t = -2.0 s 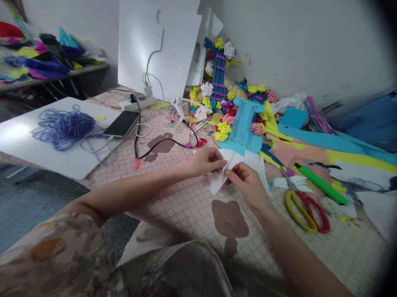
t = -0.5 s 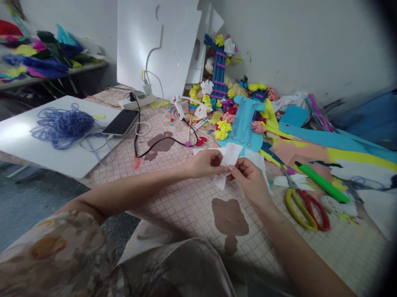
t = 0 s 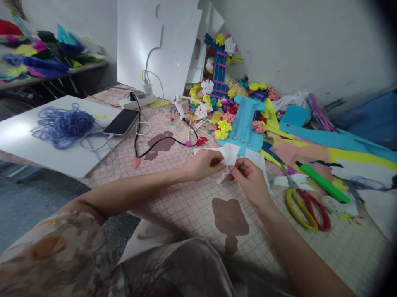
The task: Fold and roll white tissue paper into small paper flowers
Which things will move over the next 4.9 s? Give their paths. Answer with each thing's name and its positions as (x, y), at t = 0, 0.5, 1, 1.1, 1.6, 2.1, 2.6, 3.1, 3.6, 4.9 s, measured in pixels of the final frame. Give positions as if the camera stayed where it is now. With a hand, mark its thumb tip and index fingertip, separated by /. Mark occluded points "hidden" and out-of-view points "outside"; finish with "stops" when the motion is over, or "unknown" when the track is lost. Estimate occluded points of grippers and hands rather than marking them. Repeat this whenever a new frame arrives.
left hand: (223, 166)/(217, 169) (221, 165)/(216, 167) (220, 162)/(218, 163) (221, 162)/(216, 164) (221, 167)/(224, 158) (220, 158)/(216, 159) (219, 156)/(217, 156) (221, 162)/(218, 162) (212, 157)/(214, 157) (217, 146)/(215, 146)

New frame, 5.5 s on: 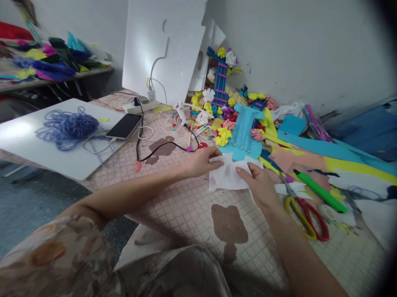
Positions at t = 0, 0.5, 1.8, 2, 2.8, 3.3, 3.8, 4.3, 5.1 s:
white tissue paper sheet: (228, 173) (226, 174) (236, 160) (236, 160) (232, 167) stops
left hand: (223, 164)/(221, 159) (223, 161)/(219, 162) (209, 140)/(207, 141) (209, 139)/(207, 140) (208, 145)/(209, 143) (220, 173)/(222, 169) (219, 171)/(222, 169) (219, 172)/(221, 172) (220, 160)/(219, 160)
right hand: (236, 169)/(236, 169) (234, 169)/(233, 169) (255, 161)/(254, 157) (256, 161)/(257, 156) (248, 163)/(248, 158) (247, 163)/(246, 158) (246, 163)/(246, 157) (247, 163)/(246, 158) (250, 162)/(249, 158)

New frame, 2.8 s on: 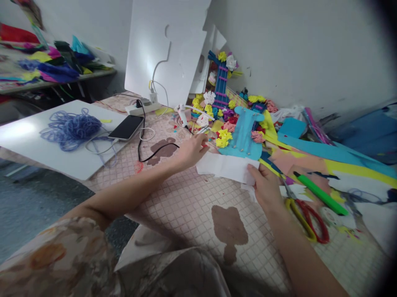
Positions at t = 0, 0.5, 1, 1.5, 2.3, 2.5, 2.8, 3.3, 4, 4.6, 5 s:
white tissue paper sheet: (233, 168) (234, 169) (234, 170) (234, 170) (233, 170) (231, 170) (230, 168) (232, 166) (236, 162) (243, 157) (243, 156)
left hand: (209, 147)/(209, 145) (220, 174)/(223, 170) (219, 173)/(222, 170) (219, 173)/(221, 174) (220, 162)/(219, 161) (218, 162)/(216, 164) (219, 160)/(214, 163) (219, 159)/(214, 161) (219, 156)/(213, 159) (214, 149)/(211, 153) (213, 148)/(210, 152)
right hand: (248, 165)/(248, 160) (247, 165)/(246, 159) (246, 165)/(246, 159) (246, 165)/(246, 160) (250, 164)/(249, 160) (252, 164)/(251, 160) (254, 163)/(253, 158) (255, 162)/(256, 158) (260, 161)/(262, 158) stops

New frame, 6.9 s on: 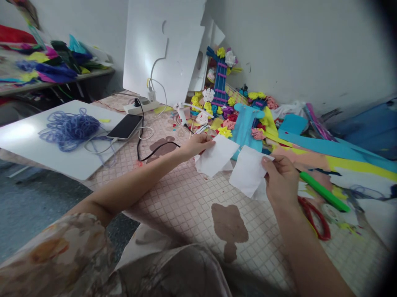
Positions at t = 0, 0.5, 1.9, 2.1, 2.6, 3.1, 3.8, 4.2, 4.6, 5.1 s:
white tissue paper sheet: (248, 171) (245, 171) (245, 174) (245, 173) (247, 173) (237, 182) (223, 190) (224, 191) (224, 201) (227, 207)
white tissue paper piece: (220, 154) (218, 158) hidden hidden (210, 154) (210, 154) (210, 154) (210, 154) hidden hidden
white tissue paper pieces: (261, 192) (261, 192) hidden hidden hidden hidden (251, 175) (249, 163) (213, 159) (213, 159)
left hand: (216, 143)/(210, 147) (225, 147)/(221, 148) (242, 155)/(235, 155) (238, 155)/(231, 158) (203, 134)/(202, 130) (237, 193)/(228, 187) (219, 188)/(223, 176) (220, 199)/(222, 193) (219, 208)/(226, 200) (224, 208)/(229, 204)
right hand: (263, 158)/(266, 159) (259, 159)/(262, 159) (259, 159)/(262, 161) (260, 159)/(263, 161) (259, 159)/(263, 160) (245, 164)/(249, 166) (252, 175)/(258, 164) (254, 160)/(258, 149) (230, 150)/(230, 143) (252, 193)/(247, 184)

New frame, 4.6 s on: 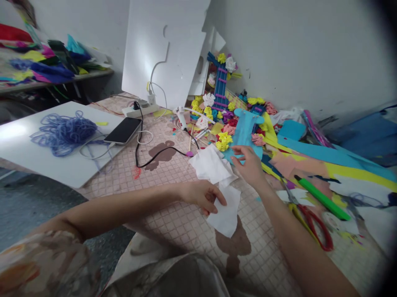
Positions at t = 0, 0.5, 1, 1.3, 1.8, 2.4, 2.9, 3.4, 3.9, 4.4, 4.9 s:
white tissue paper sheet: (226, 210) (230, 217) (242, 213) (230, 206) (231, 206) (240, 204) (233, 210) (233, 205) (234, 204) (234, 201) (233, 204)
left hand: (222, 218)/(228, 209) (227, 219)/(231, 213) (231, 205)/(242, 197) (213, 210)/(230, 198) (223, 236)/(233, 222) (236, 207)/(239, 206) (218, 214)/(227, 215) (224, 219)/(223, 222) (224, 224)/(224, 218) (225, 219)/(223, 216) (221, 221)/(220, 220)
right hand: (231, 156)/(232, 149) (255, 202)/(249, 192) (252, 214)/(249, 205) (244, 223)/(234, 218) (247, 227)/(244, 228) (245, 211)/(242, 205) (246, 223)/(239, 214) (240, 227)/(236, 231) (236, 226)/(233, 229) (235, 223)/(234, 227) (239, 228)/(237, 233)

